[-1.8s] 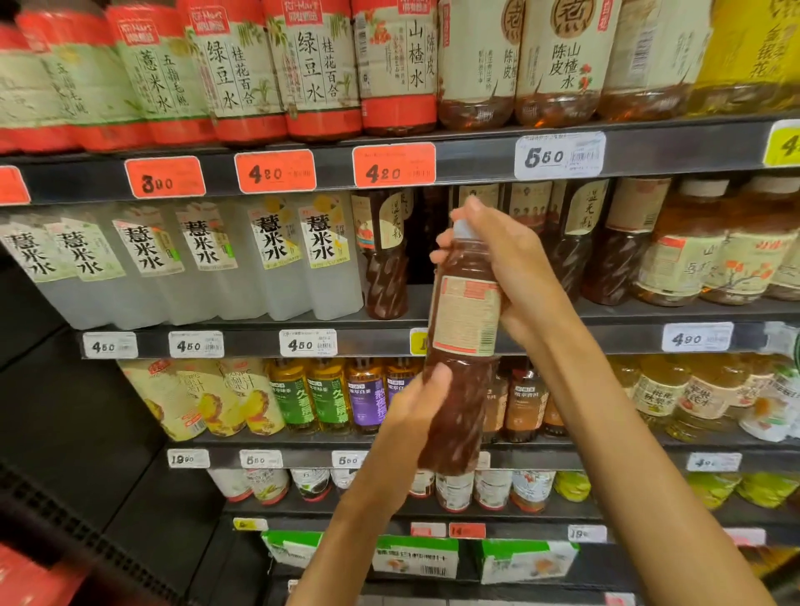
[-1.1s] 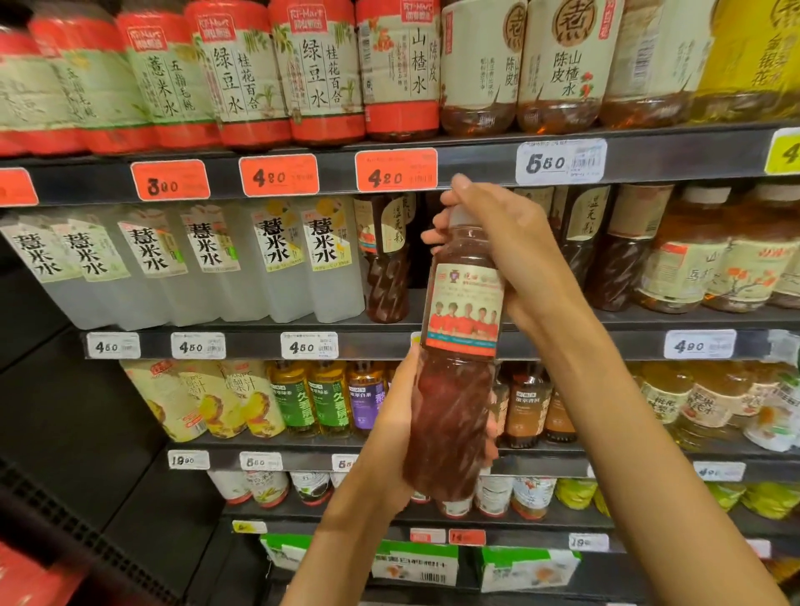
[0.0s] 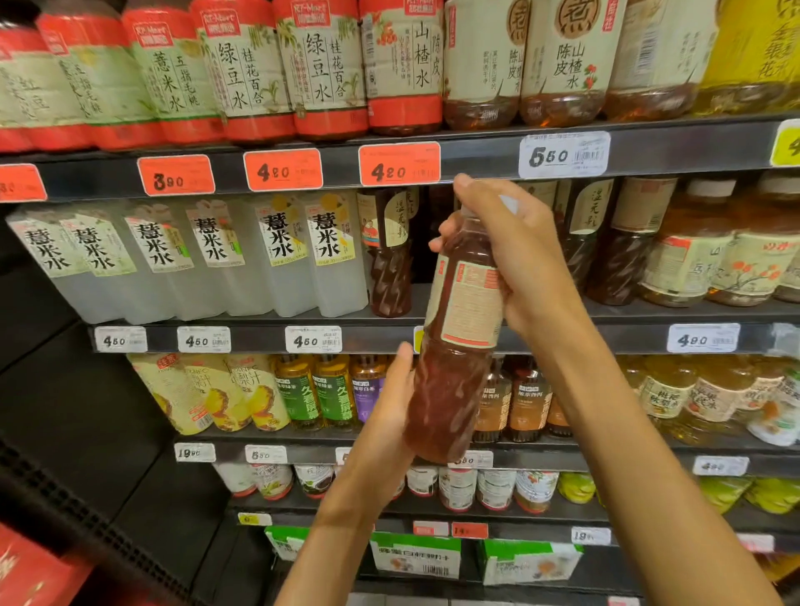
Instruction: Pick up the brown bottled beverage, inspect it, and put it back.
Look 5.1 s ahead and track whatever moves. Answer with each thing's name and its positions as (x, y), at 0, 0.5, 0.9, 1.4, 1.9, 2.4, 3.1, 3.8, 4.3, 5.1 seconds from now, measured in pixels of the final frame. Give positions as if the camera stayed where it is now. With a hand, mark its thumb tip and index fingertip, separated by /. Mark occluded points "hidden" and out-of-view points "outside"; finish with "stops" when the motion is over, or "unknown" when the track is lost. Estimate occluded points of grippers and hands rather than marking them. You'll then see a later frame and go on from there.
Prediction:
left hand: (411, 344)/(466, 357) (422, 355)/(474, 365) (443, 348)/(507, 405) (432, 326)/(505, 371) (426, 330)/(496, 363) (426, 325)/(502, 364) (436, 321)/(514, 362) (429, 333)/(508, 387) unknown
right hand: (451, 184)/(454, 200) (454, 188)/(446, 209) (489, 182)/(444, 204) (469, 178)/(442, 217) (456, 195)/(438, 221) (480, 161)/(449, 197) (503, 158)/(453, 207) (453, 190)/(428, 213) unknown

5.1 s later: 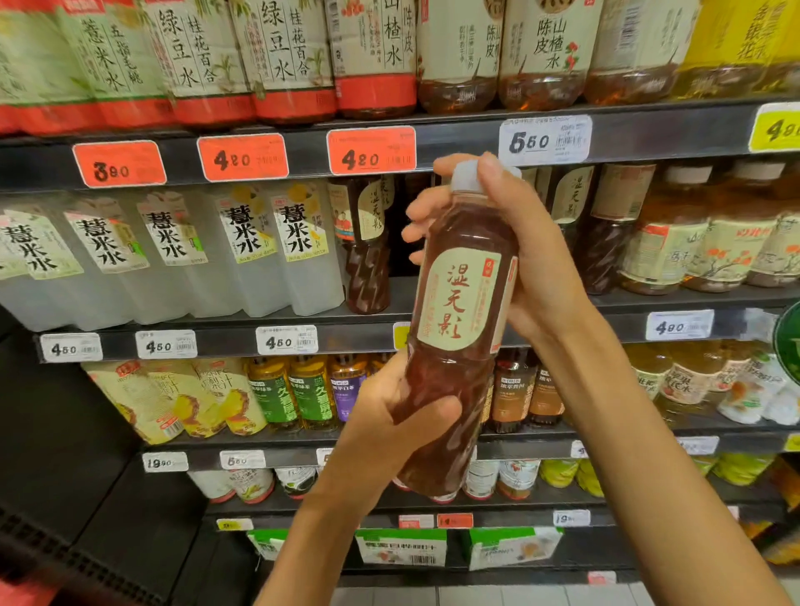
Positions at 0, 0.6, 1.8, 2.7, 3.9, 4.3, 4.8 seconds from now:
brown beverage bottle with white cap: (458, 332) (458, 302) (466, 331) (450, 325) (454, 341) (475, 349) (464, 341)
left hand: (472, 406)/(461, 346) (478, 383)/(452, 318) (476, 395)/(471, 354) (404, 342)/(489, 388) (416, 349)/(473, 371) (464, 357)/(536, 366) (464, 358)/(527, 366)
right hand: (471, 168)/(432, 173) (430, 267)/(428, 224) (494, 150)/(437, 165) (467, 155)/(427, 183) (459, 168)/(414, 196) (448, 218)/(422, 242) (434, 212)/(420, 236)

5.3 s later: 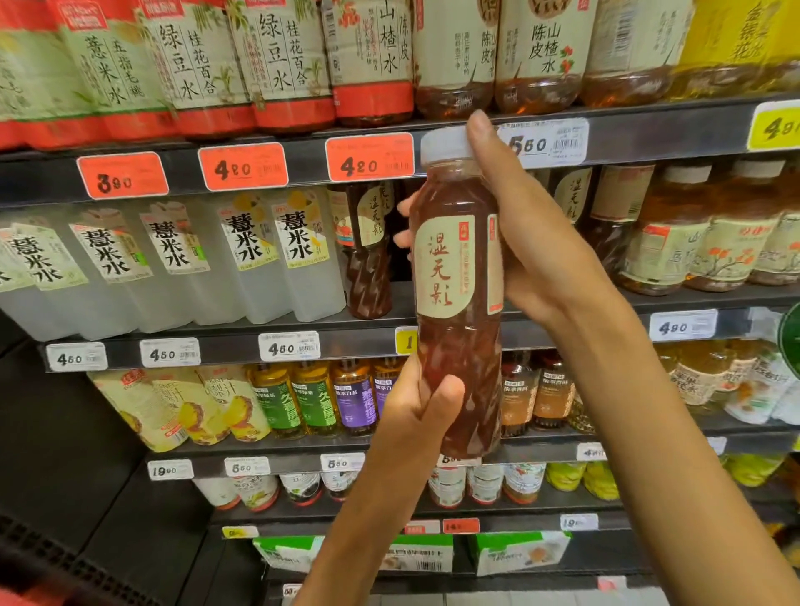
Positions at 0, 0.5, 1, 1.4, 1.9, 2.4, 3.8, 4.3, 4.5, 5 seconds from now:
brown beverage bottle with white cap: (458, 300) (481, 299) (474, 317) (472, 323) (456, 323) (448, 324) (455, 316) (473, 344) (470, 351) (479, 332)
left hand: (473, 378)/(466, 346) (482, 400)/(452, 325) (479, 408)/(462, 339) (471, 402)/(481, 357) (415, 341)/(461, 348) (393, 336)/(456, 340) (431, 323)/(467, 341) unknown
right hand: (462, 127)/(409, 171) (530, 159)/(409, 166) (501, 215)/(398, 210) (506, 139)/(421, 190) (470, 178)/(452, 181) (445, 176)/(423, 204) (475, 169)/(440, 191) (454, 242)/(452, 242) (443, 259)/(438, 262) (477, 184)/(432, 204)

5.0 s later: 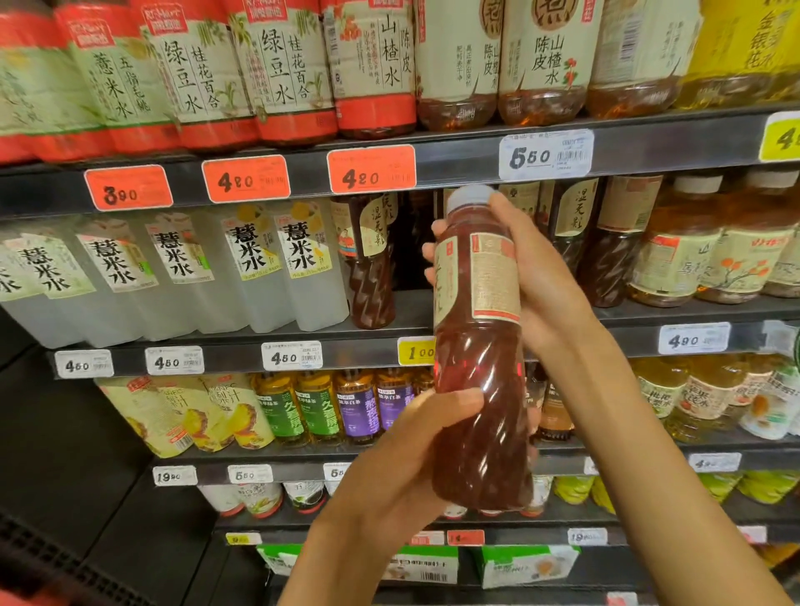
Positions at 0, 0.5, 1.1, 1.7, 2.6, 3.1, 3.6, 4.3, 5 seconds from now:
brown beverage bottle with white cap: (480, 347) (462, 309) (487, 335) (470, 340) (470, 343) (461, 342) (462, 321) (466, 319) (467, 351)
left hand: (502, 406)/(519, 380) (487, 396)/(450, 328) (510, 442)/(475, 367) (498, 405)/(477, 362) (505, 429)/(468, 368) (503, 418)/(458, 353) (498, 417)/(457, 374) (509, 415)/(463, 374) (490, 446)/(493, 391)
right hand: (479, 196)/(434, 216) (479, 214)/(438, 201) (488, 262)/(440, 220) (469, 200)/(442, 218) (491, 211)/(440, 235) (465, 223)/(431, 240) (494, 208)/(426, 228) (499, 188)/(429, 220) (483, 174)/(394, 192)

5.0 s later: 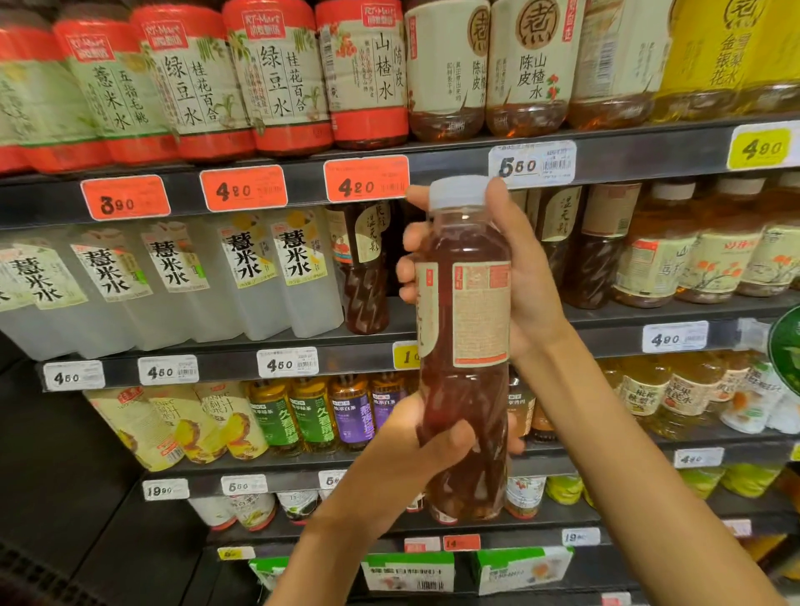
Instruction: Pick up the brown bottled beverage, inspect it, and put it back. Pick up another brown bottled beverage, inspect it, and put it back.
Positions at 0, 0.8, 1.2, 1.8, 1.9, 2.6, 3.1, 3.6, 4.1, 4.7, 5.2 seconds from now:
brown beverage bottle with white cap: (464, 350) (461, 337) (448, 337) (431, 299) (425, 309) (416, 266) (413, 263) (409, 260) stops
brown beverage bottle with white cap: (456, 207) (456, 207) (456, 207) (456, 207) (456, 207) (456, 207) (456, 207) (456, 207) (447, 251) (454, 253) (462, 262)
left hand: (489, 439)/(488, 390) (413, 359)/(470, 373) (485, 395)/(459, 354) (467, 372)/(437, 328) (461, 379)/(425, 334) (442, 313)/(394, 274) (427, 316)/(383, 273) (425, 314)/(380, 274) (431, 307)/(381, 272) (459, 310)/(422, 272) (490, 323)/(439, 295)
right hand: (477, 182)/(393, 200) (479, 192)/(424, 223) (447, 226)/(424, 226) (422, 240)/(436, 186) (407, 254)/(424, 205) (403, 254)/(438, 201) (401, 248)/(427, 216) (398, 252)/(427, 230) (437, 226)/(474, 243) (449, 214)/(472, 189) (461, 213)/(470, 205)

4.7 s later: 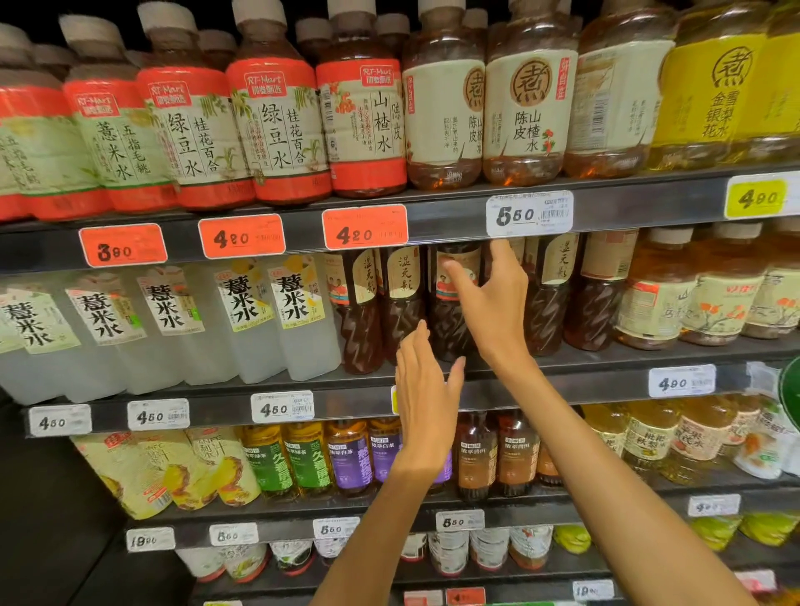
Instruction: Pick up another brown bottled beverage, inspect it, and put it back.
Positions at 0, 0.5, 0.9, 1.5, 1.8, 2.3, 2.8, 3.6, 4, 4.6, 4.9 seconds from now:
brown beverage bottle with white cap: (452, 302) (461, 314) (465, 378) (458, 416) (459, 395) (464, 405) (466, 414) (463, 421) (466, 421) (468, 430) (471, 410)
left hand: (459, 354)/(421, 314) (491, 369)/(438, 340) (466, 438)/(480, 397) (454, 412)/(513, 442) (418, 417)/(461, 416) (390, 396)/(470, 413) (430, 395)/(517, 459) (419, 401)/(504, 435) (438, 395)/(532, 429) (491, 442)/(538, 419) (490, 474)/(493, 432)
right hand: (447, 259)/(470, 233) (459, 260)/(469, 251) (478, 271)/(437, 268) (463, 270)/(427, 280) (452, 258)/(436, 267) (457, 243)/(442, 269) (470, 231)/(428, 266) (460, 241)/(443, 266) (467, 247)/(428, 276) (468, 270)/(447, 296) (482, 227)/(444, 263)

